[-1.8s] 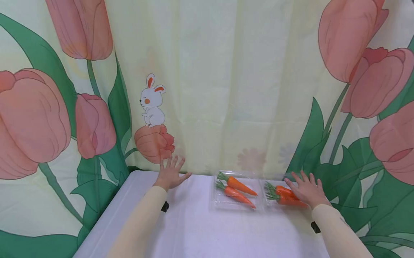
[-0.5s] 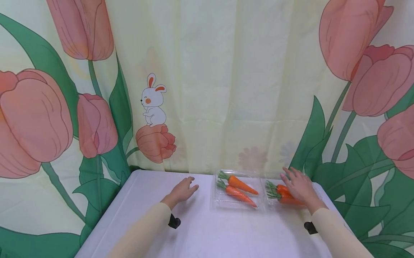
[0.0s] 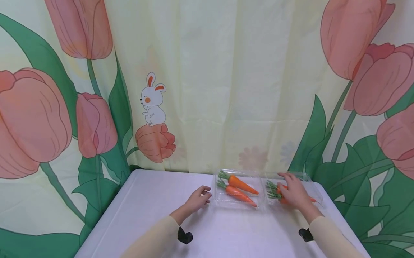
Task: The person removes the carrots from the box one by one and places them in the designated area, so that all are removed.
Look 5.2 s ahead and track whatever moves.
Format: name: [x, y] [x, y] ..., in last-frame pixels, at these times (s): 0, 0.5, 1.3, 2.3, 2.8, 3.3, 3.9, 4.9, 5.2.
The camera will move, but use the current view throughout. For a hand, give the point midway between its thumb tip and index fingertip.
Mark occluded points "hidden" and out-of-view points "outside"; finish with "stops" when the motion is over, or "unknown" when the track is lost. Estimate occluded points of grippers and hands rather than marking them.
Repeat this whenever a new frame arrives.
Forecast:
clear plastic clamshell box: [239, 191] [239, 191] [236, 195] [231, 201] [231, 204] stops
orange carrot with green top: [240, 184] [240, 184] [236, 189] [233, 196] [233, 198] stops
orange carrot with green top: [237, 193] [237, 193] [234, 199] [229, 207] [230, 210] stops
left hand: [213, 192] [215, 193] [210, 199] [205, 210] [205, 214] [205, 217] [204, 220] stops
right hand: [281, 179] [271, 185] [264, 201] [263, 214] [263, 219] stops

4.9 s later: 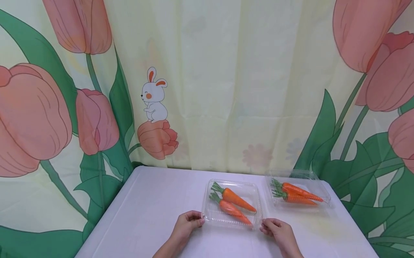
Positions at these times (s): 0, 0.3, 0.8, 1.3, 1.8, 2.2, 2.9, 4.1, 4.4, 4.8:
orange carrot with green top: [235, 199] [233, 198] [234, 198] [233, 198] [234, 198] [233, 198] [233, 199] [230, 207] stops
orange carrot with green top: [232, 210] [230, 208] [230, 209] [230, 209] [231, 209] [230, 209] [230, 210] [227, 219] stops
left hand: [206, 220] [206, 221] [207, 221] [207, 221] [207, 219] [205, 204] [206, 199] [204, 202] stops
right hand: [265, 222] [266, 221] [264, 223] [263, 224] [264, 225] [263, 225] [266, 224] [271, 195] [271, 190] [271, 184]

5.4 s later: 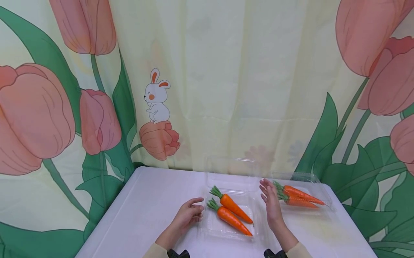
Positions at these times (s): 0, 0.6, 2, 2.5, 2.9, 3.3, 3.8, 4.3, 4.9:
right hand: [268, 183] [266, 182] [261, 187] [259, 188] [256, 191] [248, 197] [237, 204] [233, 209] [232, 210]

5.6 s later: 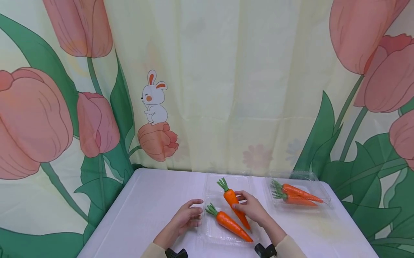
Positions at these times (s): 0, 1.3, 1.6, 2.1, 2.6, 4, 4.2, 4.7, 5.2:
orange carrot with green top: [235, 205] [251, 207] [257, 211] [265, 217] [273, 228] [283, 237] stops
right hand: [236, 202] [254, 199] [260, 203] [267, 209] [275, 220] [289, 230] [289, 229] [289, 223] [283, 215]

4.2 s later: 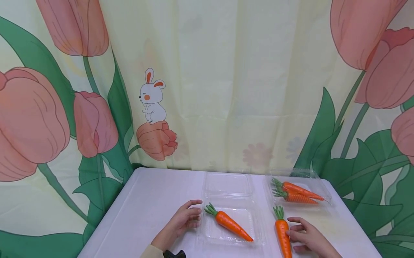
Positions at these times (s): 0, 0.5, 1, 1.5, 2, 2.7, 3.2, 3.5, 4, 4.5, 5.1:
right hand: [290, 227] [290, 222] [283, 214] [271, 209] [254, 209] [238, 212] [231, 217] [229, 220] stops

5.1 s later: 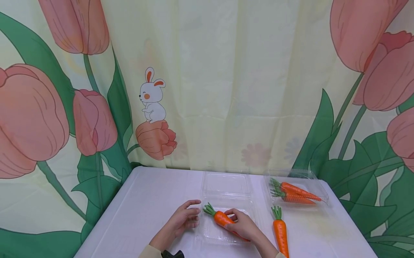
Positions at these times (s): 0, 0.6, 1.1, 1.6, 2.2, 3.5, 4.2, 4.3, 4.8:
orange carrot with green top: [227, 223] [227, 222] [226, 221] [226, 217] [228, 212] [237, 213] [246, 215] [246, 215] [255, 216]
right hand: [227, 222] [227, 222] [227, 220] [227, 215] [229, 209] [239, 207] [248, 208] [249, 208] [258, 210]

